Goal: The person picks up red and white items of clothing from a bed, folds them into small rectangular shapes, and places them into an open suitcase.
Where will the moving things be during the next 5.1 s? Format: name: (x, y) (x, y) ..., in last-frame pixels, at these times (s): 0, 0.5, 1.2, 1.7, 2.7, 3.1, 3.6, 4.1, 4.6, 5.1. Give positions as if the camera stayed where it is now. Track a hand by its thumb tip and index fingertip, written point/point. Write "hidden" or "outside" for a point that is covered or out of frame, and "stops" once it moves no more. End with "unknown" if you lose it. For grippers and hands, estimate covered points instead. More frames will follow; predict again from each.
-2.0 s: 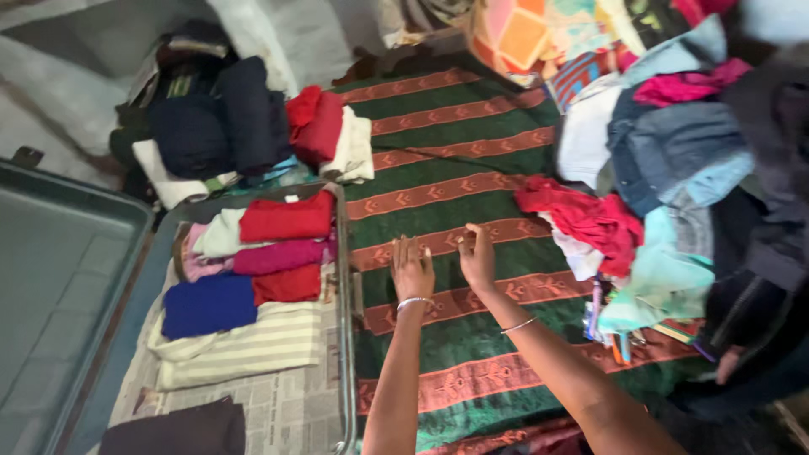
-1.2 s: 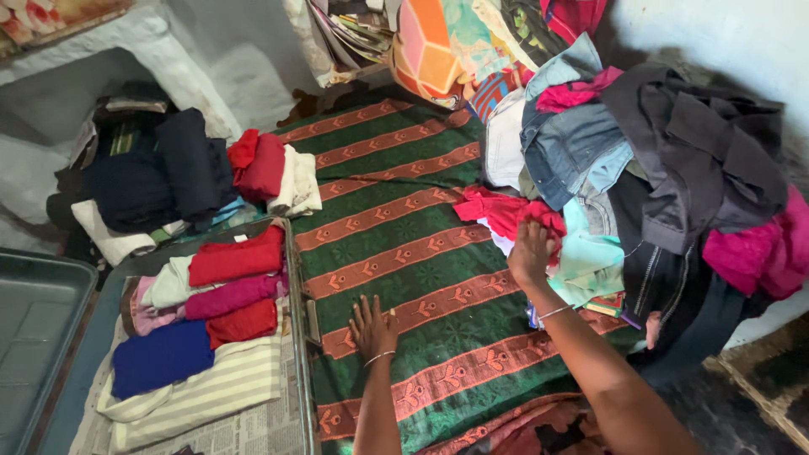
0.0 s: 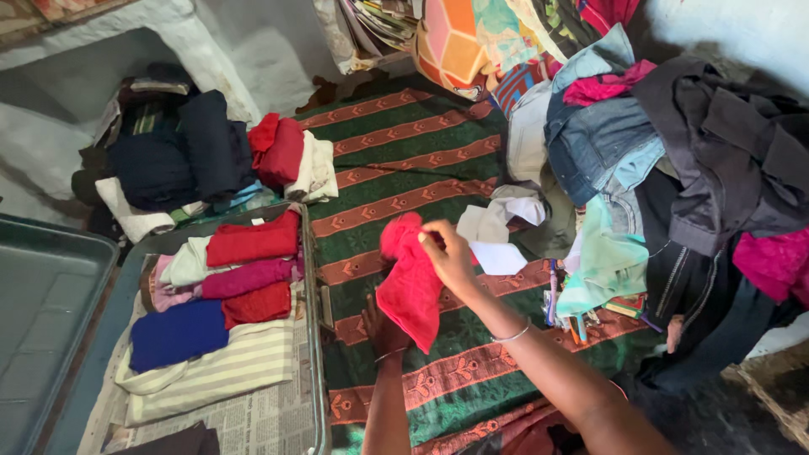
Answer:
red blouse: (410, 278) (427, 282) (423, 289) (424, 292) (420, 290) (422, 289) (422, 292) (414, 293) (425, 266) (408, 244)
small white cloth: (489, 240) (489, 240) (476, 233) (509, 196) (487, 214) (532, 206) (516, 251) stops
left hand: (408, 311)/(389, 288) (400, 314)/(387, 288) (418, 293)/(420, 293) (412, 302)/(414, 299) stops
right hand: (422, 239)/(426, 233) (448, 258)/(449, 256) (457, 264)/(459, 254) (520, 218)/(542, 195) (498, 233)/(505, 223) (568, 214)/(577, 208) (541, 242)/(558, 227) (440, 265)/(446, 245) (484, 195)/(480, 195) (484, 175)/(475, 170)

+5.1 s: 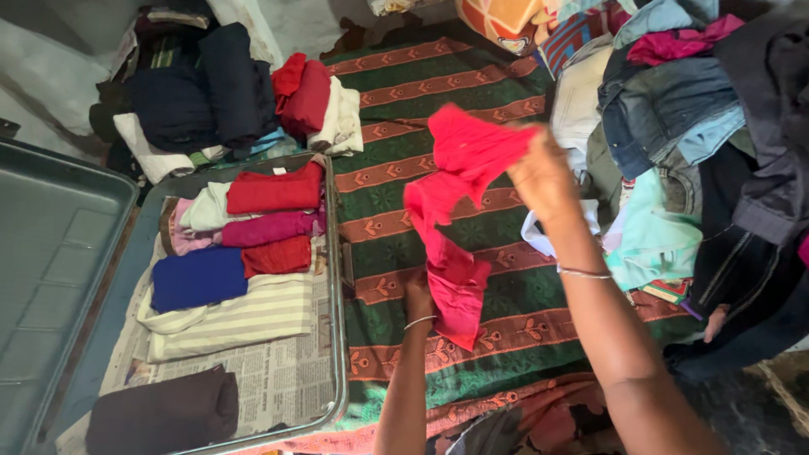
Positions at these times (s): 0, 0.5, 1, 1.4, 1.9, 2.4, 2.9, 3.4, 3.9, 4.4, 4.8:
red blouse: (449, 209) (491, 256) (445, 228) (436, 245) (442, 236) (435, 243) (442, 244) (439, 248) (434, 253) (453, 241) (481, 243)
left hand: (438, 274)/(439, 268) (433, 260)/(436, 261) (382, 234)/(376, 233) (423, 261)/(407, 249) (427, 267)/(415, 256) (453, 262)/(444, 249) (445, 245)/(442, 229) (493, 271)/(477, 259) (459, 218)/(455, 217) (438, 217)/(434, 206) (452, 216)/(449, 217)
right hand: (539, 141)/(530, 134) (532, 166)/(528, 157) (540, 165)/(536, 162) (479, 205)/(467, 190) (499, 209)/(505, 193) (461, 233)/(459, 232) (505, 241)/(501, 231) (498, 247)/(498, 235) (481, 245)/(491, 223) (531, 206)/(533, 202) (566, 196)/(567, 194)

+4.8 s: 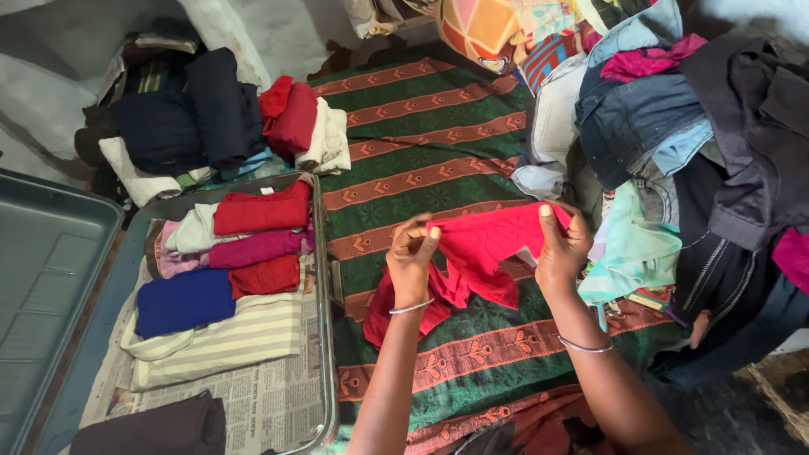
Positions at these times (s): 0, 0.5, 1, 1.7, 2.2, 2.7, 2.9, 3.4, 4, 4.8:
red blouse: (465, 259) (465, 262) (451, 281) (462, 274) (450, 273) (466, 261) (468, 251) (454, 261) (439, 269) (448, 285)
left hand: (435, 234)/(432, 235) (437, 238)/(434, 231) (462, 252)/(463, 237) (407, 273)/(400, 272) (452, 328)/(439, 294) (402, 245)/(416, 228) (402, 242)/(406, 215) (377, 258)/(389, 210) (401, 270)/(410, 216) (423, 229)/(424, 211)
right hand: (545, 210)/(546, 208) (535, 211)/(539, 205) (468, 240)/(472, 229) (509, 218)/(512, 212) (495, 233)/(490, 227) (515, 213)/(505, 206) (532, 203)/(522, 198) (513, 205)/(502, 191) (461, 236)/(453, 211) (459, 255)/(440, 226)

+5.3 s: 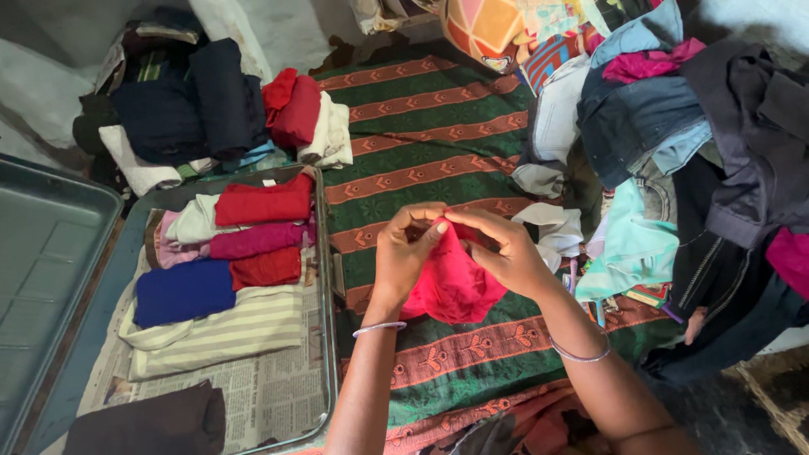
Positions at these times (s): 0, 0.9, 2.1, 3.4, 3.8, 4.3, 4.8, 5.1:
red blouse: (453, 276) (430, 241) (434, 235) (437, 266) (432, 270) (435, 268) (440, 275) (442, 271)
left hand: (445, 226)/(440, 216) (383, 209)/(371, 200) (407, 270)/(410, 266) (463, 291)/(460, 267) (468, 287)/(455, 264) (455, 269)/(451, 262) (431, 230)/(420, 218) (429, 231)/(417, 217)
right hand: (469, 247)/(453, 214) (487, 233)/(513, 236) (484, 287)/(482, 281) (427, 246)/(441, 220) (426, 236)/(438, 210) (427, 231)/(438, 207) (431, 233)/(440, 208) (444, 216)/(459, 195)

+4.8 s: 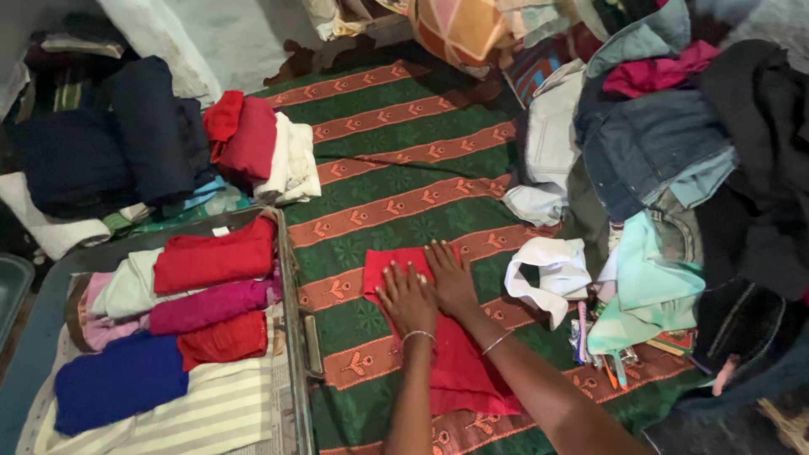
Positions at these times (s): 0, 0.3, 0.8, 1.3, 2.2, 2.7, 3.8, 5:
red blouse: (436, 329) (438, 325) (436, 326) (434, 330) (420, 319) (420, 322) (427, 324) (394, 254)
left hand: (421, 277)/(407, 262) (419, 278)/(404, 260) (414, 296)/(388, 277) (405, 309)/(382, 296) (398, 321)/(384, 311) (401, 320)/(386, 310) (393, 324)/(383, 315) (339, 298)/(318, 273)
right hand: (422, 278)/(429, 247) (436, 260)/(452, 234) (452, 256)/(464, 255) (436, 261)/(444, 258) (392, 264)/(408, 255) (396, 263)/(400, 263) (421, 258)/(430, 260) (458, 237)/(450, 206)

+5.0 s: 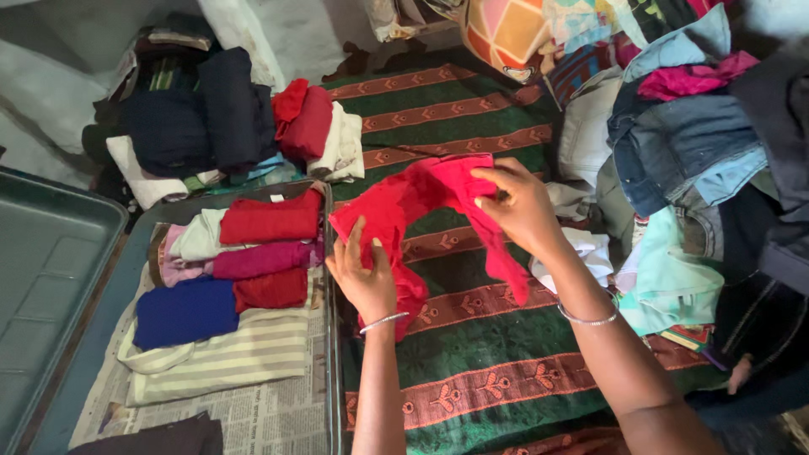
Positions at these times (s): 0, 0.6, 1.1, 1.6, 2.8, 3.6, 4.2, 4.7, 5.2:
red blouse: (423, 209) (408, 235) (433, 251) (436, 267) (460, 243) (479, 256) (432, 255) (458, 292) (458, 292)
left hand: (374, 243)/(360, 218) (354, 260)/(338, 231) (352, 265)/(342, 255) (410, 261)/(401, 240) (437, 277)/(440, 261) (483, 319)/(464, 299) (406, 306)/(394, 294) (532, 376)/(525, 338) (443, 323)/(422, 303)
right hand: (478, 200)/(474, 172) (484, 231)/(467, 196) (501, 226)/(486, 194) (467, 232)/(464, 202) (474, 198)/(481, 172) (477, 204)/(473, 192) (461, 189)/(461, 182) (489, 238)/(488, 233) (445, 275)/(444, 251)

